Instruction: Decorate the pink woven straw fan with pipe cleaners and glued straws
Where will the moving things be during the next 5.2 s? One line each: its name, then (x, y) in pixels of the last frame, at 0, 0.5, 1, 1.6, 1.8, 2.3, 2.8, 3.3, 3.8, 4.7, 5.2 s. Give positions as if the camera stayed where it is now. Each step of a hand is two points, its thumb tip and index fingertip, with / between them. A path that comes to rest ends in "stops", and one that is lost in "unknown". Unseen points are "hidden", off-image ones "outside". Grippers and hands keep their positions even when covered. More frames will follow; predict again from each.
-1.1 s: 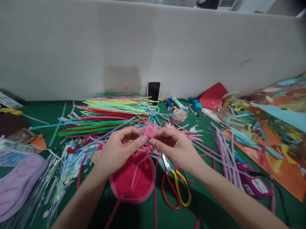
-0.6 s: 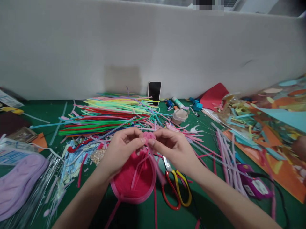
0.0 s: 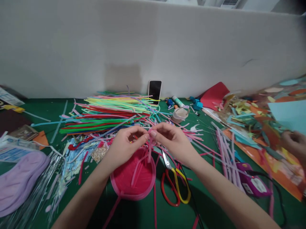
pink woven fan: (133, 173) (134, 174) (110, 158) (132, 143) (132, 134) (129, 131) (139, 133) (151, 132) (142, 122) (130, 140) (128, 141)
knotted pink pipe cleaner decoration: (150, 137) (146, 156) (162, 150) (162, 154) stops
left hand: (150, 134)/(150, 139) (117, 200)/(114, 206) (100, 188)/(104, 189) (126, 167)/(129, 166) (125, 163)/(127, 160) (124, 157)/(126, 156) (128, 156)/(124, 152) (130, 177)/(138, 177) (138, 169)/(138, 162) (139, 161)/(138, 160) (137, 161)/(135, 161)
right hand: (149, 135)/(151, 136) (155, 158)/(148, 151) (167, 150)/(164, 148) (113, 226)/(105, 176) (124, 204)/(120, 162) outside/(103, 214) (149, 156)/(145, 139) (166, 142)/(164, 140) (137, 163)/(133, 157) (132, 178)/(130, 181) (131, 181)/(128, 185)

